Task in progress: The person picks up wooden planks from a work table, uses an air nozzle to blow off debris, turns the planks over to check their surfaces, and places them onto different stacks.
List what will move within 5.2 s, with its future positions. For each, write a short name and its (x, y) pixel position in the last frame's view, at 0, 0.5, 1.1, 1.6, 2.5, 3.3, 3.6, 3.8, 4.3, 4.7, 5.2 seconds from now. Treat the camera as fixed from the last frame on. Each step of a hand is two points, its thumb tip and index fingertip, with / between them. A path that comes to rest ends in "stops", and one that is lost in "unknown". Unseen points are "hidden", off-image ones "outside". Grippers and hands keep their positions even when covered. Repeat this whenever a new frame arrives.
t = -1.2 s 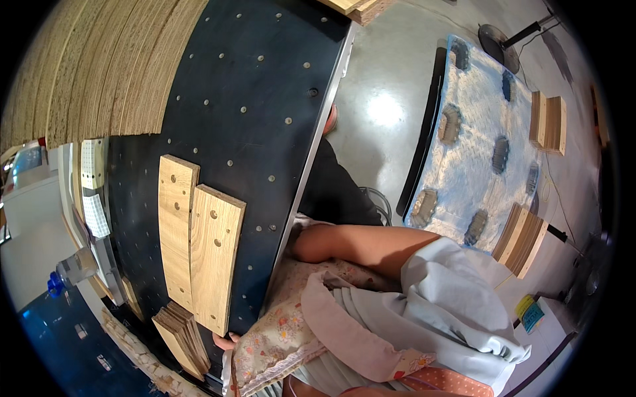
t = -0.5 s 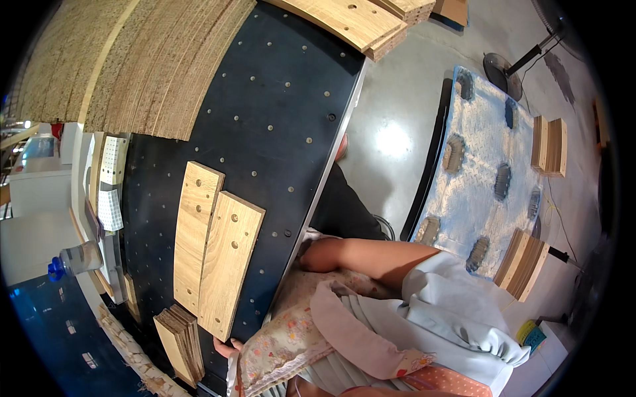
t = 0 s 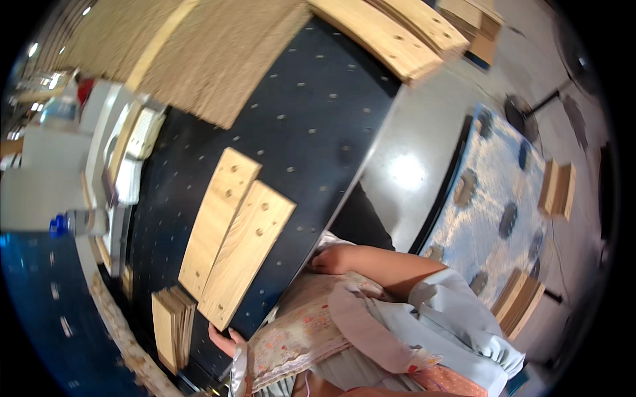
light wooden plank with drilled holes: (244, 254) (244, 254) (257, 251) (254, 237) (253, 249) stops
left hand: (229, 328)/(208, 320) (243, 325)/(219, 320) (246, 312)/(218, 306) (252, 286)/(219, 266) (320, 293)/(318, 274) (320, 288)/(326, 285) (315, 299)/(322, 295) (304, 317)/(312, 313) (314, 298)/(320, 291) (316, 289)/(321, 280) (299, 310)/(307, 300)
right hand: (316, 270)/(319, 269) (346, 271)/(333, 274) (307, 179)/(303, 157) (264, 154)/(265, 125) (332, 286)/(319, 279) (349, 286)/(348, 286) (343, 283)/(341, 282) (337, 282)/(331, 275) (338, 285)/(334, 281) (342, 281)/(337, 276) (342, 252)/(337, 247)

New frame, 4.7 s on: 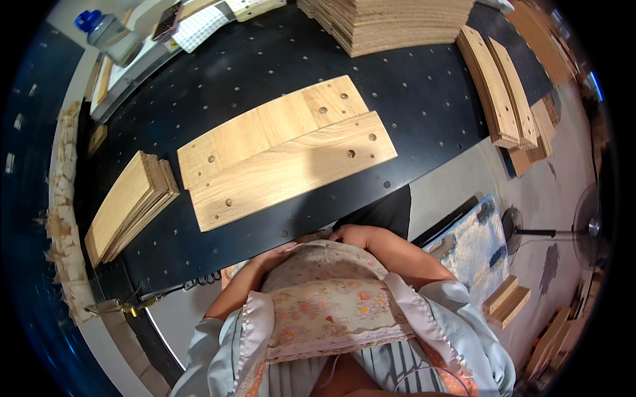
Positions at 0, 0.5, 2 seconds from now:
left hand: (297, 252)/(303, 246) (281, 263)/(290, 257) (262, 282)/(267, 272)
right hand: (333, 256)/(327, 250) (358, 227)/(354, 221) (321, 248)/(315, 243)

